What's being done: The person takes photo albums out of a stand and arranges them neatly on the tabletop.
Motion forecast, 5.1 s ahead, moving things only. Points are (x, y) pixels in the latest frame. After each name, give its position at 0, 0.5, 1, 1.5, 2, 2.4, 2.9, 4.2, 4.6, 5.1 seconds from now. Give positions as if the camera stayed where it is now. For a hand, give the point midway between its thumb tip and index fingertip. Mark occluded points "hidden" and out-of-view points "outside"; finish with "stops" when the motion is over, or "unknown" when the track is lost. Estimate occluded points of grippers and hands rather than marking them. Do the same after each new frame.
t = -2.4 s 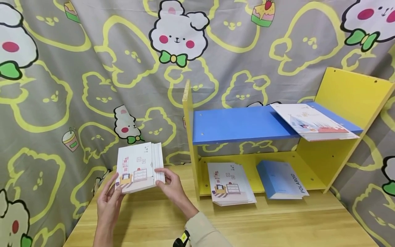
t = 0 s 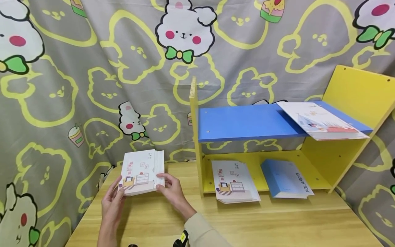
stack of white photo albums with yellow room illustration: (141, 172) (140, 172) (140, 173) (141, 174) (141, 175) (141, 176) (142, 177) (144, 180) stops
left hand: (120, 183) (119, 184) (119, 184) (121, 185) (120, 186) (120, 186) (120, 187) (121, 190) stops
right hand: (155, 183) (155, 183) (154, 184) (155, 185) (155, 186) (155, 187) (156, 187) (156, 189) stops

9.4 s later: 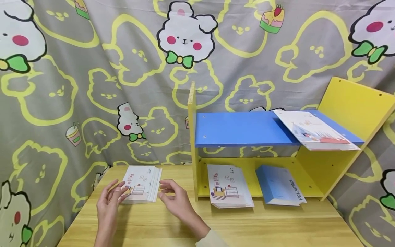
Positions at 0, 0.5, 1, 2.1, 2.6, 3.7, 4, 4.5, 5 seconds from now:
left hand: (116, 184) (119, 182) (121, 181) (118, 180) (121, 179) (147, 177) (157, 176) (170, 176) (180, 176)
right hand: (158, 190) (161, 191) (163, 192) (167, 193) (171, 190) (192, 182) (199, 182) (206, 181) (214, 181)

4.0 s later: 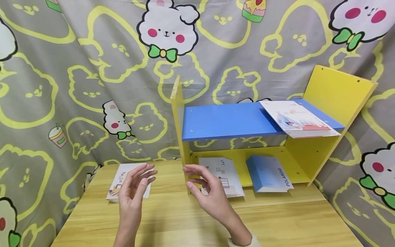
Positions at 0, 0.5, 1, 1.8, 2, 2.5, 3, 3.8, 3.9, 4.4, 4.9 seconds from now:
left hand: (145, 173) (157, 173) (167, 172) (184, 175) (188, 174) (199, 173) (209, 171) (219, 169) (221, 168) (231, 164) (242, 161)
right hand: (186, 176) (193, 175) (200, 175) (215, 172) (221, 172) (235, 171) (248, 169) (267, 168) (269, 168) (279, 166) (290, 166)

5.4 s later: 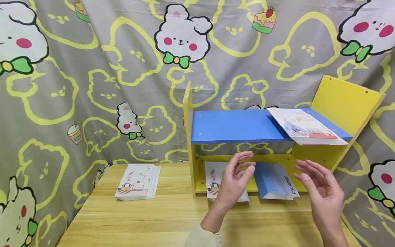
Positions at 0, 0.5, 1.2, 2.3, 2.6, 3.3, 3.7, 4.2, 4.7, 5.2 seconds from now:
left hand: (255, 161) (260, 158) (272, 153) (287, 145) (287, 143) (291, 135) (295, 132) (296, 131) (293, 128) (294, 128)
right hand: (308, 170) (316, 167) (327, 164) (342, 155) (339, 152) (338, 144) (338, 139) (335, 136) (331, 133) (329, 133)

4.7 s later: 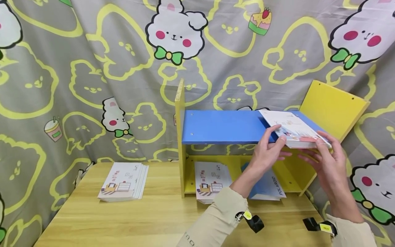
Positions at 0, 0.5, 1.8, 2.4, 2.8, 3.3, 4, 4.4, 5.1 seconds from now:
stack of white photo albums with blue tent illustration: (293, 128) (292, 128) (299, 129) (302, 130) (303, 131) (302, 133) (302, 136) (300, 136) (296, 139)
left hand: (286, 131) (286, 131) (285, 136) (287, 138) (289, 141) (288, 147) (282, 148) (280, 150) (276, 153)
right hand: (320, 137) (319, 137) (323, 142) (325, 148) (328, 149) (328, 150) (326, 155) (324, 156) (320, 158)

